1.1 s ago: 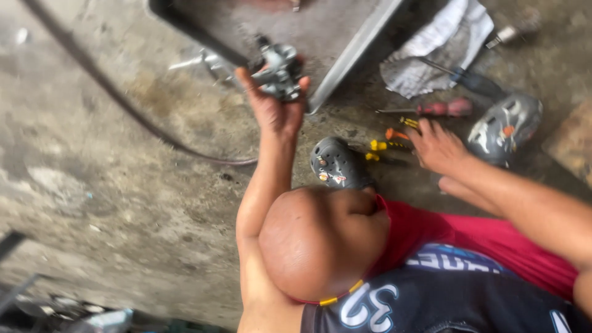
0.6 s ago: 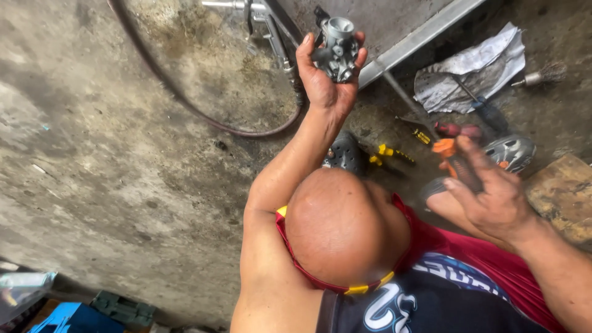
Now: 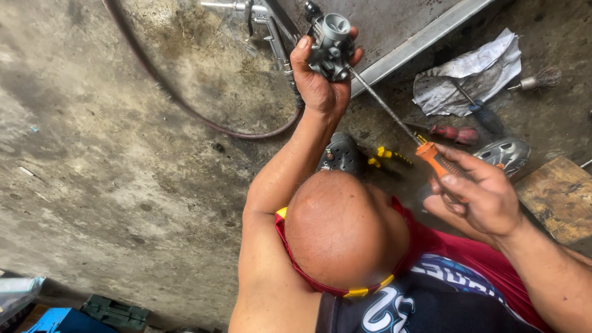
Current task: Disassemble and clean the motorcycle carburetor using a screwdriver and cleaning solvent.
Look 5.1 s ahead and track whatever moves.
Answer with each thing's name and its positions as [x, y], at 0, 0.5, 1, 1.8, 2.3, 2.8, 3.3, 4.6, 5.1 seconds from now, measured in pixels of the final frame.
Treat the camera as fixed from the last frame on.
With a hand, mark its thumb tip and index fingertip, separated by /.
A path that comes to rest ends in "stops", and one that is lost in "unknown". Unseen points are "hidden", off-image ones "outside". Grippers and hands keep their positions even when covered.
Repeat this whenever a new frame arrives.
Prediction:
silver metal carburetor: [329, 46] [332, 39] [339, 44] [359, 52] [365, 55] [364, 55] [363, 53] [334, 40] [340, 44]
long orange-handled screwdriver: [418, 143] [415, 142] [421, 146] [399, 155] [398, 151] [403, 153] [403, 142] [400, 158] [401, 158]
left hand: [306, 40]/[326, 26] [311, 31]/[313, 27] [317, 33]/[328, 28] [339, 36]/[342, 48] [342, 42]/[349, 51] [342, 43]/[348, 49] [339, 42]/[345, 48] [303, 23]/[329, 15] [311, 31]/[339, 19]
right hand: [444, 181]/[435, 148] [428, 183]/[428, 141] [454, 175]/[425, 152] [401, 161]/[390, 168] [386, 152]/[397, 156] [385, 144]/[397, 145] [389, 133]/[402, 139] [417, 197]/[419, 160] [417, 195]/[419, 158]

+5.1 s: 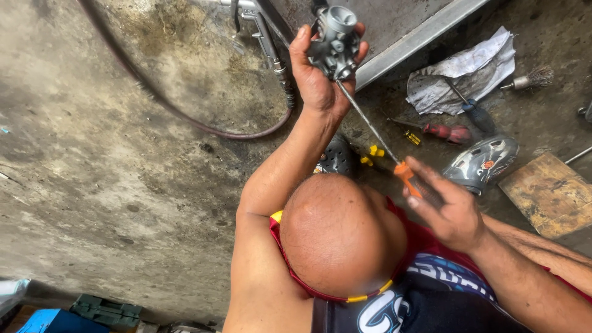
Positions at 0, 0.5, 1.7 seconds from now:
silver metal carburetor: [335, 43] [328, 44] [321, 36]
long orange-handled screwdriver: [397, 162] [402, 160] [394, 144]
left hand: [304, 29]/[334, 16] [299, 36]/[330, 21] [298, 33]/[313, 29]
right hand: [412, 199]/[415, 161] [429, 201]/[413, 160] [400, 173]/[402, 147]

